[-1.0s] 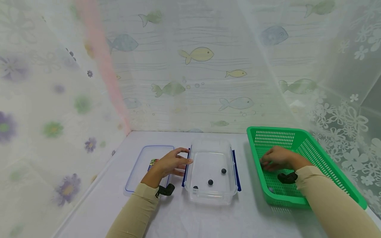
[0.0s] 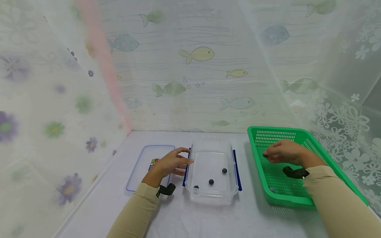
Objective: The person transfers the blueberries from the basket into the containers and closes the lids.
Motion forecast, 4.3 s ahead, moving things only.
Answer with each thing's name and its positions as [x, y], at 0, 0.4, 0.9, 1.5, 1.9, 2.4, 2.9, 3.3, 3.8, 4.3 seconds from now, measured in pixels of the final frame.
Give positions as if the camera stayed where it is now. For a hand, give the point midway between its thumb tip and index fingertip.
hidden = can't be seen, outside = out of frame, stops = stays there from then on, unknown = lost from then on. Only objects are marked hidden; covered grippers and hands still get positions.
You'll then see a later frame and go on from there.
dark blueberry: [265, 155] [266, 151] [265, 146] [260, 143] [255, 146] [244, 151] [235, 154] [232, 155] [208, 190] [208, 190]
right hand: [262, 154] [263, 150] [263, 144] [260, 142] [254, 144] [244, 150] [236, 153] stops

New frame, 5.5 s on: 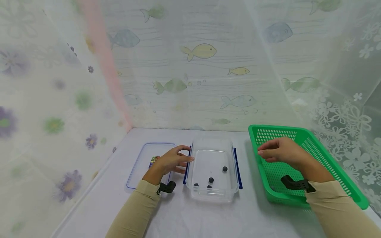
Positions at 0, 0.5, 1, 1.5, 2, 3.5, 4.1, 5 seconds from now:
dark blueberry: [273, 188] [273, 188] [273, 188] [273, 188] [273, 188] [270, 184] [267, 169] [264, 151]
right hand: [256, 151] [265, 157] [269, 166] [269, 174] [269, 181] [268, 180] [268, 169] [263, 151]

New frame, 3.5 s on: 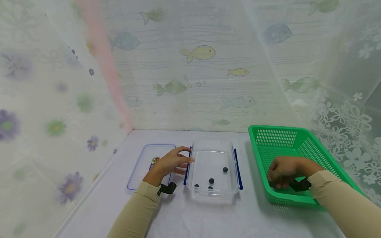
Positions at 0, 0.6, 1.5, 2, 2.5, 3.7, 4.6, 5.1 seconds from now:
dark blueberry: [271, 184] [268, 169] [264, 151] [258, 148] [255, 149] [234, 155] [236, 156] [222, 199]
right hand: [268, 180] [268, 169] [263, 151] [257, 149] [254, 150] [234, 157] stops

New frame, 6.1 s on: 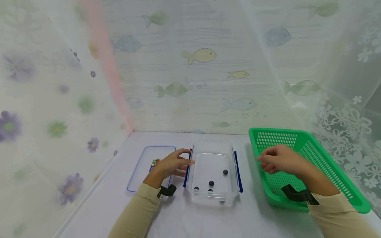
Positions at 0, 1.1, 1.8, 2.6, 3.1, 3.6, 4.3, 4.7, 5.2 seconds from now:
pale blue blueberry: hidden hidden hidden hidden hidden hidden [269, 166] [267, 162] [259, 157]
right hand: [255, 160] [268, 168] [278, 187] [267, 185] [264, 174] [264, 171] [266, 165] [265, 161] [257, 157]

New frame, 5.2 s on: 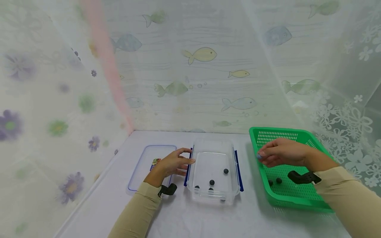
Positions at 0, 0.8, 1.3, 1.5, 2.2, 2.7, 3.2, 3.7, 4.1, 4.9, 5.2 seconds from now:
pale blue blueberry: [260, 156] [246, 150] [239, 153] [236, 154] [232, 157] [231, 158] [217, 187] stops
right hand: [257, 156] [245, 150] [239, 152] [235, 153] [230, 156] [229, 157] [228, 158] [228, 157] [234, 157] [255, 154] [261, 157]

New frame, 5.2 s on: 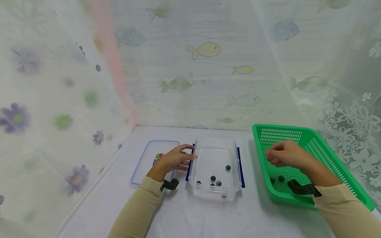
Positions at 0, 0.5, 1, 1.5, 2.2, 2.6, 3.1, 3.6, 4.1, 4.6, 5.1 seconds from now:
dark blueberry: [282, 178] [282, 178] [282, 178] [282, 178] [280, 177] [279, 174] [274, 164] [270, 157] [267, 154] [268, 151] [253, 151]
right hand: [264, 154] [275, 157] [278, 163] [278, 169] [276, 170] [276, 168] [272, 163] [268, 157] [265, 154] [267, 149] [251, 151]

